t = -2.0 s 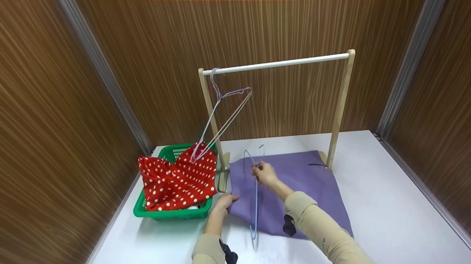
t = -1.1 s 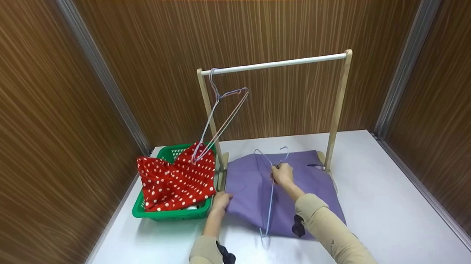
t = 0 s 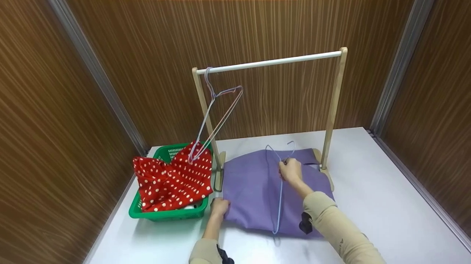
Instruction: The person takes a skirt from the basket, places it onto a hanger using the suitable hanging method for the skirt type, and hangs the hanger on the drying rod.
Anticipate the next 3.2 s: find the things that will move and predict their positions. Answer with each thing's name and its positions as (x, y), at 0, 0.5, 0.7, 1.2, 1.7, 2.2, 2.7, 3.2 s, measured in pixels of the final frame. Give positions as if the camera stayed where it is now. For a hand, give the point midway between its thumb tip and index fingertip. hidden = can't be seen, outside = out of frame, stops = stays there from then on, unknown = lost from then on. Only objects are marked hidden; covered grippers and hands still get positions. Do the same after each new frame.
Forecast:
purple skirt: (277, 191) (276, 188) (278, 186) (275, 184) (278, 182) (283, 180) (289, 182) hidden
light blue wire hanger: (278, 183) (279, 169) (283, 165) (281, 157) (281, 152) (283, 154) (286, 156) hidden
left hand: (232, 201) (234, 204) (237, 204) (244, 206) (257, 194) (291, 183) (295, 183) unknown
right hand: (284, 164) (284, 152) (287, 148) (284, 138) (281, 130) (282, 127) (288, 143) unknown

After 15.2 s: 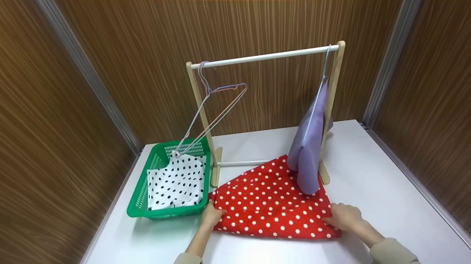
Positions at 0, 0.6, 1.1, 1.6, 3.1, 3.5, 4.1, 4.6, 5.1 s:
red polka-dot skirt: (274, 202) (273, 200) (273, 201) (271, 202) (258, 200) (252, 203) (266, 190) (267, 189) (261, 154)
left hand: (223, 204) (225, 196) (223, 201) (224, 206) (236, 200) (232, 201) (244, 187) (241, 187) (231, 156)
right hand: (330, 217) (327, 212) (319, 211) (320, 207) (279, 198) (267, 198) (289, 174) (293, 177) (290, 152)

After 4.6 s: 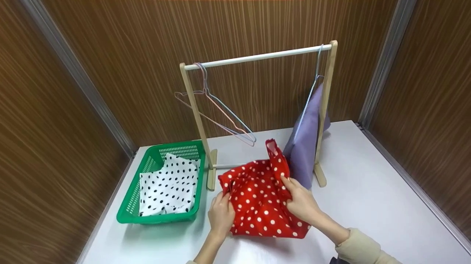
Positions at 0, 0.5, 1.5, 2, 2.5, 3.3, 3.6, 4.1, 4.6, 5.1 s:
red polka-dot skirt: (261, 197) (256, 159) (256, 171) (260, 185) (261, 185) (263, 183) (263, 183) (262, 184) (264, 188) (265, 187)
left hand: (235, 193) (226, 160) (221, 198) (234, 213) (243, 217) (244, 212) (244, 214) (240, 216) (237, 221) (234, 224)
right hand: (289, 184) (286, 157) (297, 195) (312, 211) (308, 214) (269, 219) (270, 220) (268, 221) (259, 231) (244, 226)

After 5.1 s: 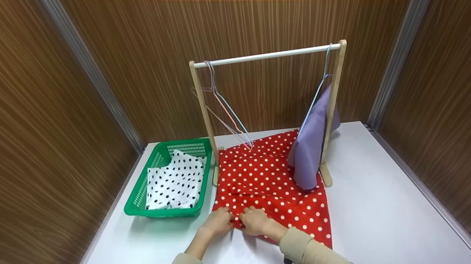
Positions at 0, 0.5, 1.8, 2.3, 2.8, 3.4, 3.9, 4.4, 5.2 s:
lavender-blue wire hanger: (222, 111) (222, 111) (222, 111) (222, 111) (225, 112) (234, 107) (242, 115) (232, 152) (215, 174)
left hand: (238, 222) (239, 223) (231, 142) (240, 114) (236, 111) (243, 114) (247, 128) (232, 159) (212, 178)
right hand: (247, 224) (246, 220) (247, 221) (247, 222) (248, 222) (247, 221) (246, 217) (245, 215) (237, 209)

